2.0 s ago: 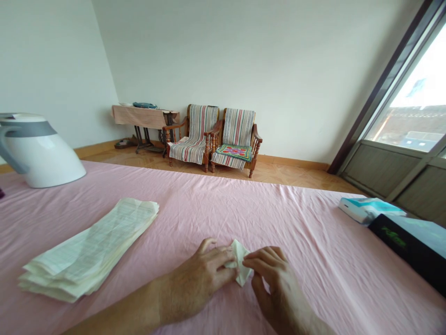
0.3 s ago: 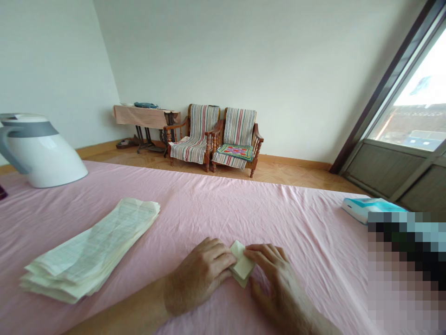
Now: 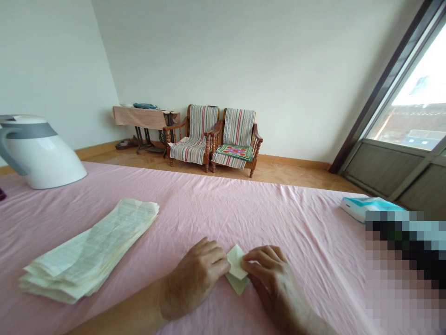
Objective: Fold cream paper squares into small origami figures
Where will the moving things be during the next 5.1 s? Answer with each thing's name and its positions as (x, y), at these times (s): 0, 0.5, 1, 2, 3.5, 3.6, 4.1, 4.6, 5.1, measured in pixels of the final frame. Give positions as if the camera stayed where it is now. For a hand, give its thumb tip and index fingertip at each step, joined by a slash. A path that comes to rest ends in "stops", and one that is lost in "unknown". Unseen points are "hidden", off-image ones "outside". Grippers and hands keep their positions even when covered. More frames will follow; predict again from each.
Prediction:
left hand: (231, 267)/(231, 276) (223, 264)/(222, 270) (224, 262)/(219, 266) (227, 270)/(224, 269) (228, 264)/(221, 266) (228, 264)/(220, 266) (227, 262)/(220, 264) stops
right hand: (248, 269)/(239, 273) (251, 263)/(249, 269) (249, 258)/(252, 269) (248, 265)/(243, 269) (247, 258)/(251, 271) (248, 258)/(252, 271) (248, 255)/(251, 267) stops

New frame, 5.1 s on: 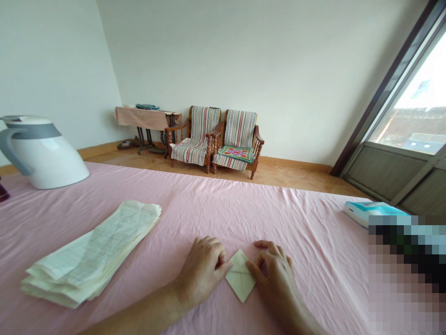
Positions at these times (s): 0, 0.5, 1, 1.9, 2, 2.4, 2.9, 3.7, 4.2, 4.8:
left hand: (229, 264)/(222, 268) (229, 265)/(224, 267) (240, 269)/(242, 274) (240, 267)/(248, 271) (240, 267)/(248, 272) (240, 266)/(248, 272) (226, 262)/(234, 265) (227, 259)/(235, 265) (225, 256)/(232, 261) (236, 266)/(229, 260)
right hand: (253, 261)/(255, 272) (253, 260)/(254, 270) (253, 261)/(254, 271) (249, 284)/(244, 272) (251, 284)/(245, 274) (256, 281)/(250, 272) (247, 288)/(238, 269) (236, 291)/(227, 267) (226, 317)/(227, 263) (238, 306)/(239, 267)

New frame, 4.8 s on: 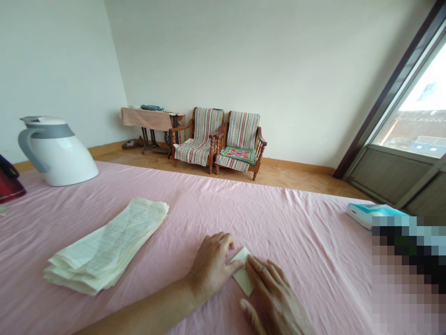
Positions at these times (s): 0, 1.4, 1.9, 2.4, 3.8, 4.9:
small folded cream paper: (243, 270) (245, 270) (246, 269) (235, 244) (254, 269) (245, 262)
left hand: (240, 262)/(235, 256) (234, 272)/(231, 278) (238, 272)/(230, 266) (223, 246)/(225, 251) (241, 266)/(242, 276) (230, 265)/(231, 269)
right hand: (243, 299)/(244, 263) (255, 283)/(254, 272) (263, 275)/(256, 269) (263, 272)/(258, 258) (268, 267)/(263, 266) (258, 268)/(257, 276)

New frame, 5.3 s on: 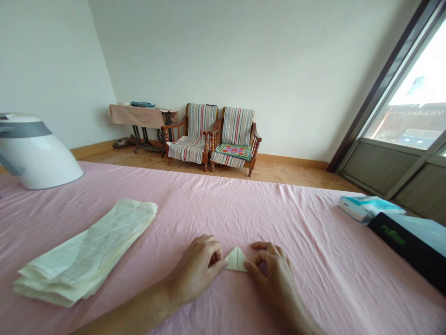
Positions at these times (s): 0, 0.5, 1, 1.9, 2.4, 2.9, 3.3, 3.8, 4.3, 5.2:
left hand: (225, 262)/(219, 267) (223, 263)/(219, 267) (223, 263)/(219, 266) (235, 268)/(245, 268) (237, 269)/(251, 267) (234, 266)/(247, 266) (232, 262)/(247, 263) (223, 261)/(237, 258) (223, 260)/(236, 259) (224, 263)/(227, 259)
right hand: (250, 261)/(253, 272) (250, 259)/(253, 272) (250, 259)/(253, 272) (256, 256)/(253, 265) (244, 282)/(237, 271) (257, 276)/(249, 273) (253, 283)/(238, 270) (253, 287)/(234, 269) (253, 287)/(233, 266) (257, 287)/(246, 281)

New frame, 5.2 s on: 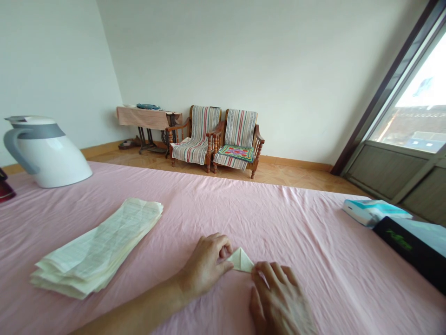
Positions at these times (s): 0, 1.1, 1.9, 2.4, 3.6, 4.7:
small folded cream paper: (241, 262) (238, 262) (236, 257) (231, 246) (233, 249) (233, 262)
left hand: (228, 263)/(231, 259) (227, 278)/(231, 264) (233, 255)/(236, 254) (233, 252)/(235, 246) (233, 251)/(238, 246) (226, 263)/(234, 261)
right hand: (261, 287)/(249, 280) (255, 278)/(244, 270) (241, 265)/(234, 266) (233, 259)/(229, 254) (234, 257)/(233, 253) (247, 265)/(236, 263)

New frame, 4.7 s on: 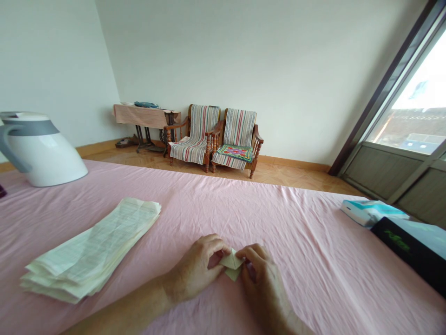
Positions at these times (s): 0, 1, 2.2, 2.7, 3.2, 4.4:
left hand: (225, 264)/(233, 262) (228, 270)/(232, 270) (225, 298)/(240, 278) (223, 287)/(228, 275) (229, 267)/(222, 261) (238, 262)/(242, 268)
right hand: (246, 266)/(236, 265) (241, 287)/(226, 275) (244, 280)/(230, 253) (246, 279)/(237, 261) (241, 271)/(239, 264) (247, 265)/(242, 271)

